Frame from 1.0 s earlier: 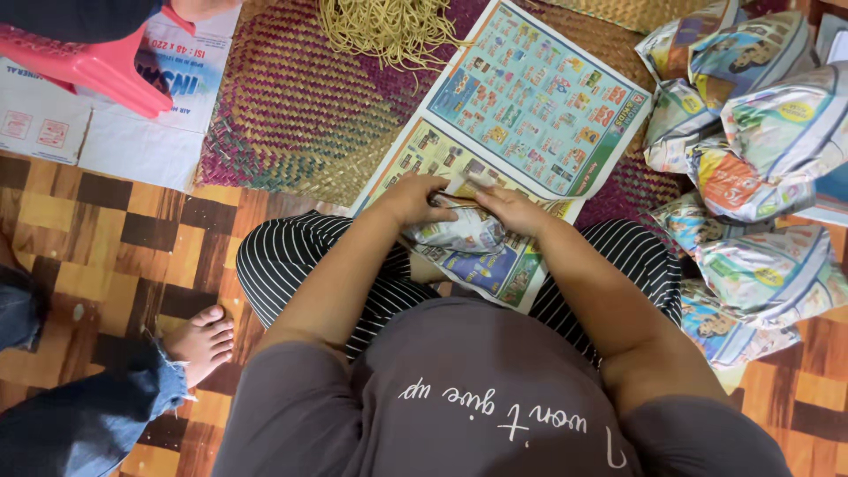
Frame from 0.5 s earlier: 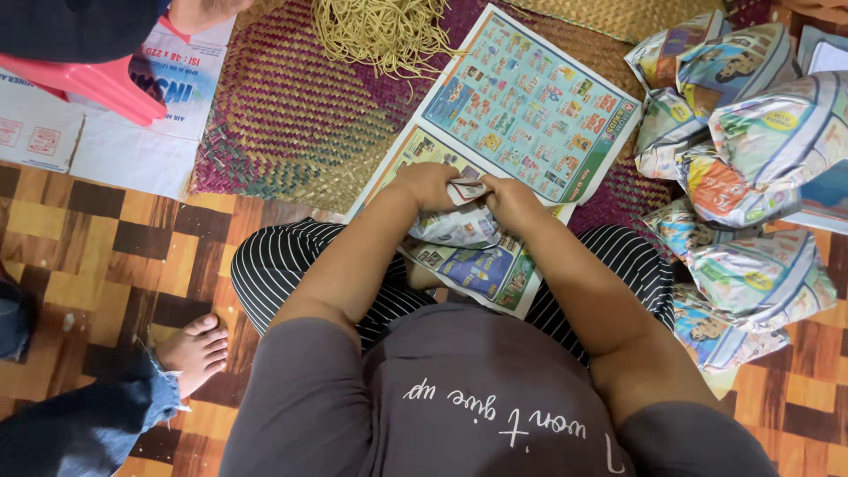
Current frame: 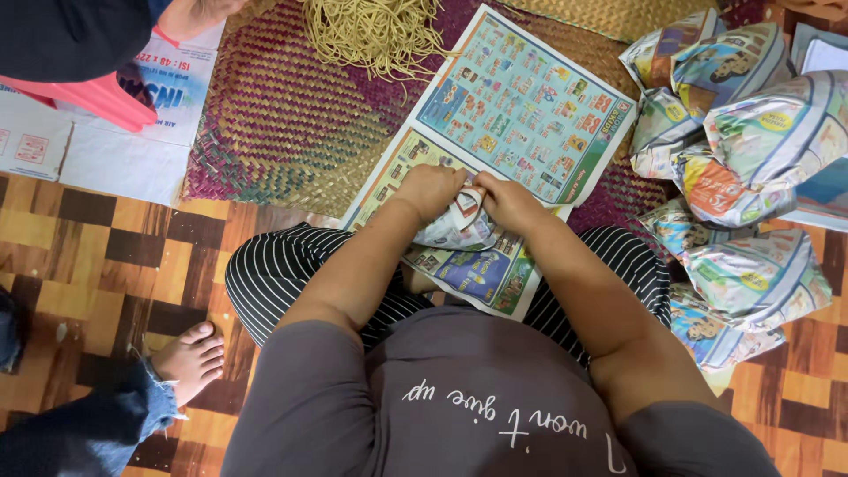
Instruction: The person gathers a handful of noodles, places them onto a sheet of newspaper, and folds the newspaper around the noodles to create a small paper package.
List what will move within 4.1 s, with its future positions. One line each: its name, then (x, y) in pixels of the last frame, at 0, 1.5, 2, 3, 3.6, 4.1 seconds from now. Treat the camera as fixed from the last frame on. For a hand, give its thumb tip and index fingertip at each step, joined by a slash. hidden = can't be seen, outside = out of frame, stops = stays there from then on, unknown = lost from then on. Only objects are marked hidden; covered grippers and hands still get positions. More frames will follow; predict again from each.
newspaper-wrapped noodle package: (460, 223) (459, 215) (449, 167) (723, 213) (813, 217) (808, 222)
left hand: (453, 200)/(459, 187) (442, 189)/(443, 181) (376, 166)/(377, 172) (445, 219)/(446, 192) (409, 236)/(402, 218) (424, 212)/(418, 198)
right hand: (482, 204)/(475, 196) (457, 174)/(458, 169) (454, 144)/(466, 144) (753, 252)/(778, 246) outside/(845, 265) outside

